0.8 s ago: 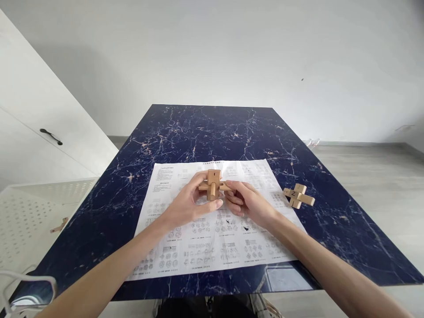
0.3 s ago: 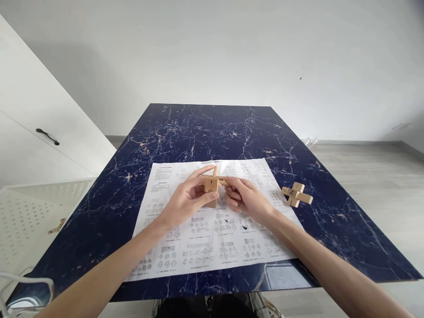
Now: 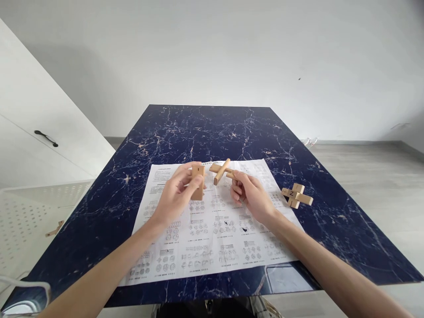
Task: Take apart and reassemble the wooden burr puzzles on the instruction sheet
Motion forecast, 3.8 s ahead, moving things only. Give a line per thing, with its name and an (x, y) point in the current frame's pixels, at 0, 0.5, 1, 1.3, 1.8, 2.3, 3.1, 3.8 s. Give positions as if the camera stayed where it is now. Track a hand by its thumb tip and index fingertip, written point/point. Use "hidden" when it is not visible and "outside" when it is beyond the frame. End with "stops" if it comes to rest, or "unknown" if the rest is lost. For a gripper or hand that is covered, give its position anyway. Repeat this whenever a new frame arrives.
notched wooden piece marked 1: (197, 182) (188, 180) (176, 191) (165, 201) (134, 229) (134, 229) (167, 199) (147, 186)
slotted wooden puzzle piece: (222, 171) (217, 176) (209, 198) (194, 209) (140, 227) (150, 193) (143, 193) (136, 193)
notched wooden puzzle piece: (224, 172) (218, 177) (212, 197) (205, 204) (175, 213) (182, 218) (181, 193) (158, 181)
left hand: (203, 177)/(207, 180) (188, 176)/(185, 171) (221, 222)/(218, 177) (209, 234)/(207, 185) (154, 243)/(154, 191) (163, 216)/(165, 177) (192, 201)/(190, 179) (172, 225)/(164, 200)
right hand: (231, 170)/(240, 187) (228, 175)/(237, 192) (221, 191)/(234, 207) (217, 198)/(231, 212) (199, 203)/(221, 218) (190, 209)/(211, 210) (203, 201)/(208, 208) (280, 237)/(280, 239)

